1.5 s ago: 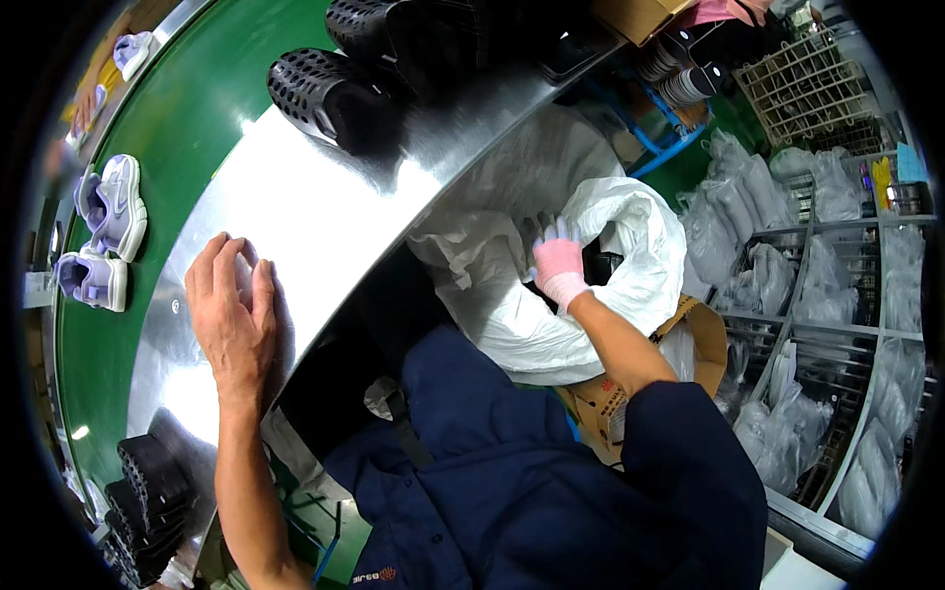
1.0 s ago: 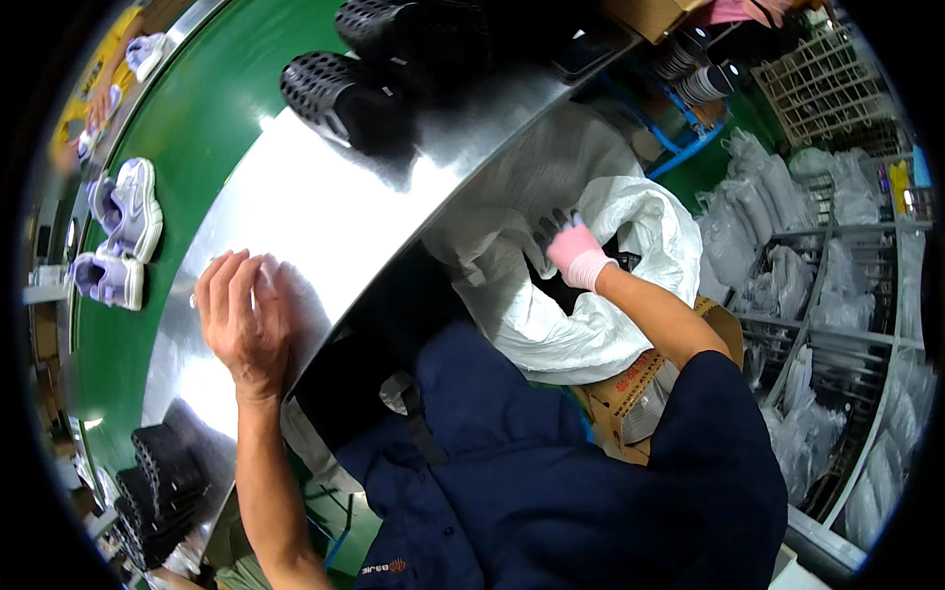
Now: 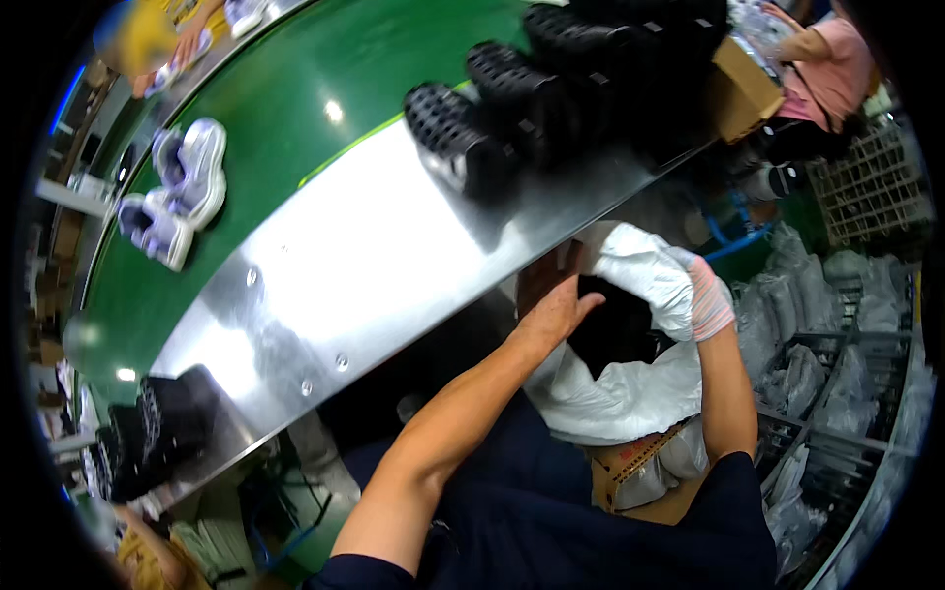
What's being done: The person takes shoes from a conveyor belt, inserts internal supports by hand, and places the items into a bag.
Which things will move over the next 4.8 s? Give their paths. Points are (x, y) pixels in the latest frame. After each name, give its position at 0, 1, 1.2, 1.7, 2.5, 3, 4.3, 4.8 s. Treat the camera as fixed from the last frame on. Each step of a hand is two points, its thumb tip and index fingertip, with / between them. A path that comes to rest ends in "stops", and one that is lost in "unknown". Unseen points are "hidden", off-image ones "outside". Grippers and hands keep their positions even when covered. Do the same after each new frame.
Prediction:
white woven sack: (617, 336) (636, 306) (640, 317) (608, 327) (611, 337) (605, 327) (593, 349) (593, 349)
left hand: (596, 292)/(572, 248) (555, 258)/(564, 220) (557, 317)/(580, 285) (537, 385)/(554, 372) (525, 364)/(545, 348) (353, 306)/(348, 287) (365, 305)/(359, 288) (339, 322)/(337, 312)
right hand: (661, 248)/(636, 244) (683, 228)/(670, 207) (685, 211)/(690, 206) (610, 414)/(614, 375) (636, 339)/(650, 322) (651, 348)/(670, 344) (592, 341)/(609, 330) (516, 382)/(515, 366)

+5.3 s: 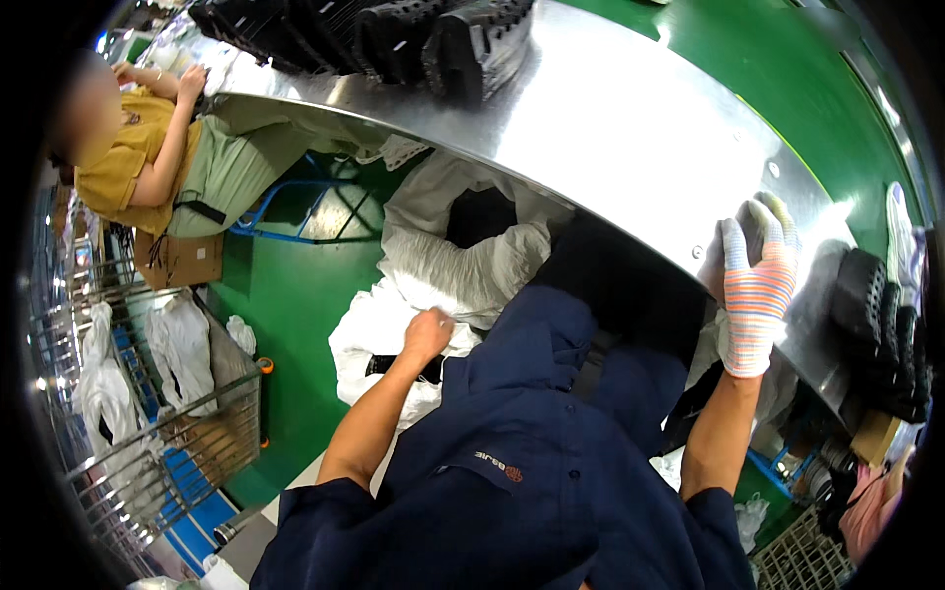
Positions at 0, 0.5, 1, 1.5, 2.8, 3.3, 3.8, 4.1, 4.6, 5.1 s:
white sack with narrow opening: (391, 354) (386, 346) (581, 397) stops
left hand: (449, 322)/(442, 320) (469, 381)/(470, 385) (455, 323)/(453, 321) (682, 174)/(698, 141) (701, 161)/(709, 134) (705, 97)/(704, 73) (704, 95)/(701, 72) (706, 99)/(704, 75) (709, 100)/(708, 78) (711, 101)/(711, 80)
right hand: (736, 227)/(755, 203) (742, 225)/(752, 203) (737, 223)/(747, 207) (725, 216)/(739, 203) (726, 144)/(752, 130) (737, 137)/(760, 127) (740, 141)/(759, 139) stops

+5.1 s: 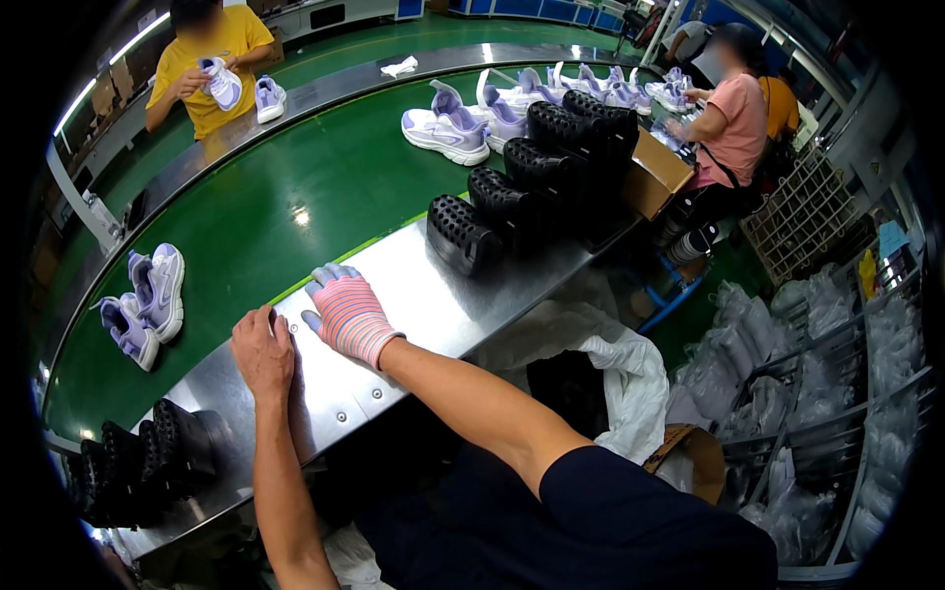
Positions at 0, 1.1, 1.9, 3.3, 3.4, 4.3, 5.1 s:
white and lilac sneaker: (502, 121) (502, 121) (502, 121) (502, 121) (502, 121) (470, 142) (418, 163)
left hand: (277, 320)/(266, 308) (281, 318)/(270, 308) outside/(524, 574) (351, 438)/(350, 430) (303, 369)/(295, 354) (292, 347)/(283, 339) (294, 345)/(286, 339)
right hand: (309, 314)/(318, 292) (314, 312)/(320, 288) (320, 308)/(325, 283) (310, 315)/(319, 300) (311, 311)/(320, 292) (450, 146)/(447, 130) (407, 162)/(410, 155)

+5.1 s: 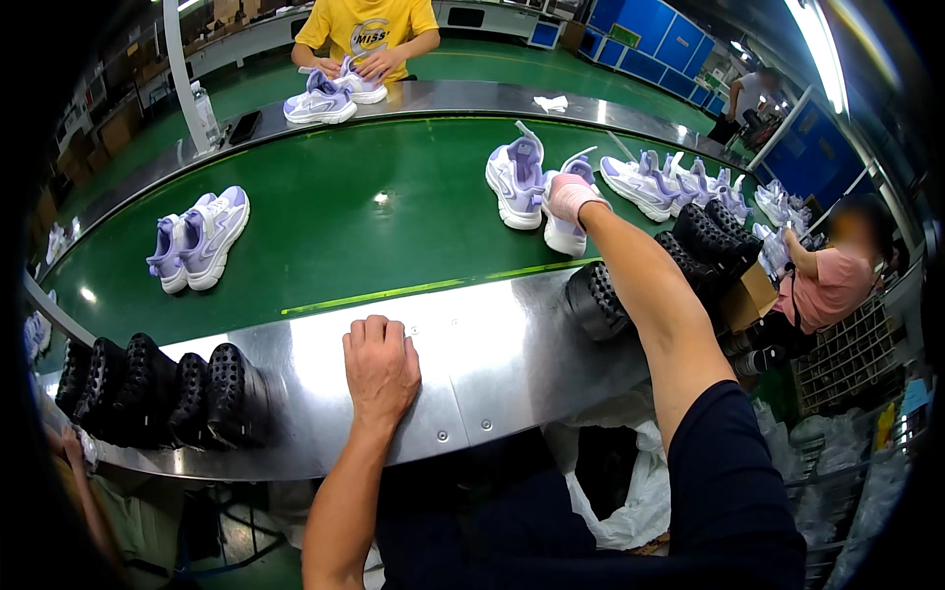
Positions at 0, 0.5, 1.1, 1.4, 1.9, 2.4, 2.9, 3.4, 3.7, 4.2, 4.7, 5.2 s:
white and lilac sneaker: (515, 183) (513, 187) (399, 363) (436, 410) stops
white and lilac sneaker: (565, 211) (553, 191) (455, 329) (455, 329) (455, 329) (486, 327) (511, 326) (502, 315) (500, 297) (501, 308) (522, 325) (522, 325)
black perforated shoe support: hidden hidden hidden (710, 241) (643, 385) (578, 396) (537, 334) (510, 294) (508, 286) (508, 298) (519, 298) (519, 298)
black perforated shoe support: hidden hidden hidden hidden hidden hidden (144, 370) (144, 370) (144, 370) (144, 370) (122, 336) (454, 468)
left hand: (406, 343)/(401, 335) (410, 345)/(404, 335) (382, 343)/(357, 306) (380, 375)/(367, 347) (591, 443)/(587, 361) (510, 346)/(492, 278) (494, 284)/(495, 274) (507, 319)/(459, 275) (531, 361)/(503, 317) (385, 395)/(357, 364) (133, 409)/(104, 405) (465, 458)/(438, 385)
right hand: (556, 205)/(558, 199) (526, 210)/(530, 202) (574, 352)/(586, 316) (688, 277)/(713, 269) (690, 398)/(703, 355) (588, 409)/(602, 391) (509, 322)/(522, 315) (529, 308)/(538, 299) (532, 304)/(534, 300) (515, 316)/(536, 307) (508, 411)/(505, 365) (486, 521)/(450, 469)

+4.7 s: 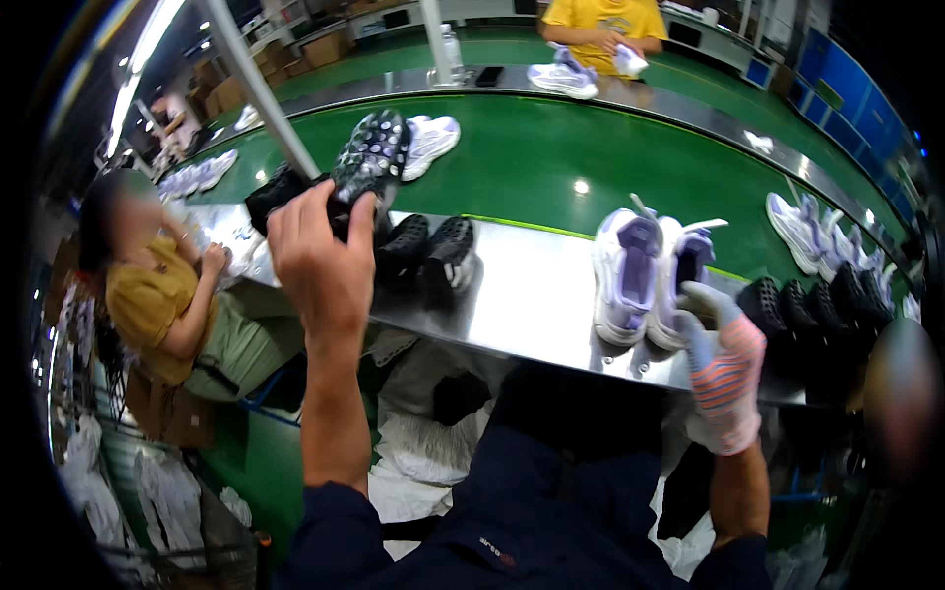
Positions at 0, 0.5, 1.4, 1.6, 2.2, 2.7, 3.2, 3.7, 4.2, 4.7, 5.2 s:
white and lilac sneaker: (625, 277) (625, 277) (626, 298) (616, 292) (613, 285) (611, 283) (612, 276) (639, 263) (630, 216) (601, 177) (601, 177)
white and lilac sneaker: (679, 280) (679, 280) (679, 280) (679, 280) (679, 280) (679, 280) (679, 280) (679, 280) (663, 239) (640, 190) (640, 190)
black perforated shoe support: (687, 271) (687, 271) (687, 271) (687, 271) (687, 271) (687, 271) (687, 271) (687, 271) (664, 222) (640, 179) (640, 179)
black perforated shoe support: (369, 165) (606, 362) (663, 283) (641, 277) (620, 280) (610, 265) (610, 261) (628, 260) (620, 207) (594, 167) (594, 167)
left hand: (365, 209)/(335, 195) (635, 325)/(629, 276) (619, 244)/(611, 239) (598, 250)/(593, 251) (600, 248)/(598, 251) (603, 250)/(593, 237) (587, 266)/(578, 244) (622, 319)/(637, 285) (658, 274)/(640, 251) (645, 246)/(654, 222) (648, 288)/(643, 278)
right hand: (668, 319)/(675, 288) (623, 391)/(605, 356) (675, 291)/(694, 293) (666, 286)/(683, 283) (636, 300)/(642, 290) (624, 271)/(634, 265) (627, 272)/(631, 273) (724, 279)/(732, 279) (680, 337)/(694, 330) stops

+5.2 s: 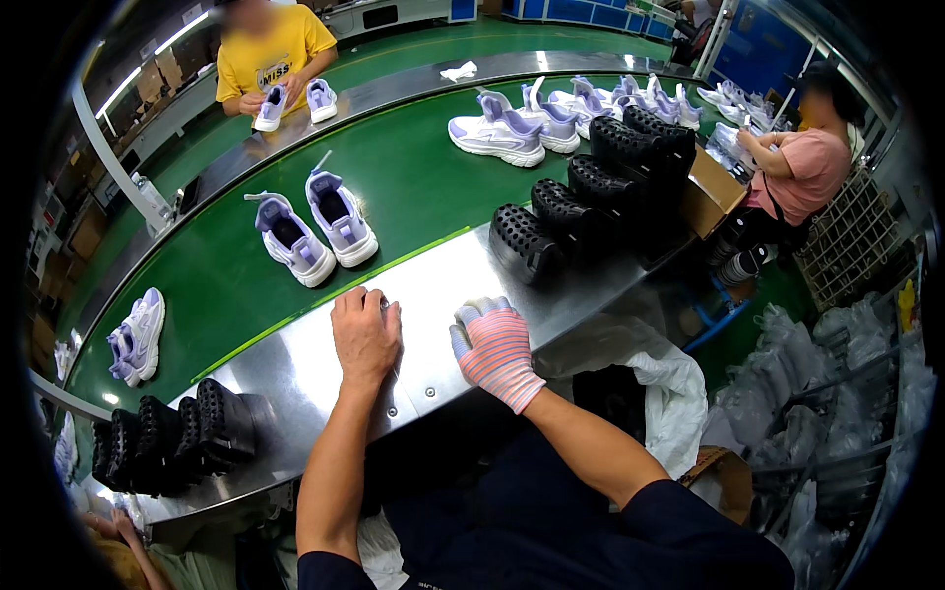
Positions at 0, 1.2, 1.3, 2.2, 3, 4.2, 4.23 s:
white and lilac sneaker: (496, 134) (496, 134) (496, 134) (445, 141) (351, 347) (406, 382) (406, 382)
white and lilac sneaker: (548, 124) (548, 124) (536, 113) (512, 152) (466, 307) stops
black perforated shoe support: hidden hidden hidden hidden (646, 133) (545, 307) (538, 307)
left hand: (393, 307)/(381, 302) (400, 307)/(389, 296) (405, 306)/(394, 295) (421, 303)/(405, 287) (409, 382)/(388, 341) (474, 251)/(431, 206) (469, 258)/(429, 221)
right hand: (457, 330)/(463, 318) (482, 174)/(487, 153) (509, 152)/(507, 135) (481, 148)/(489, 141) (542, 278)/(545, 241) (556, 303)/(580, 293) (549, 303)/(576, 291)

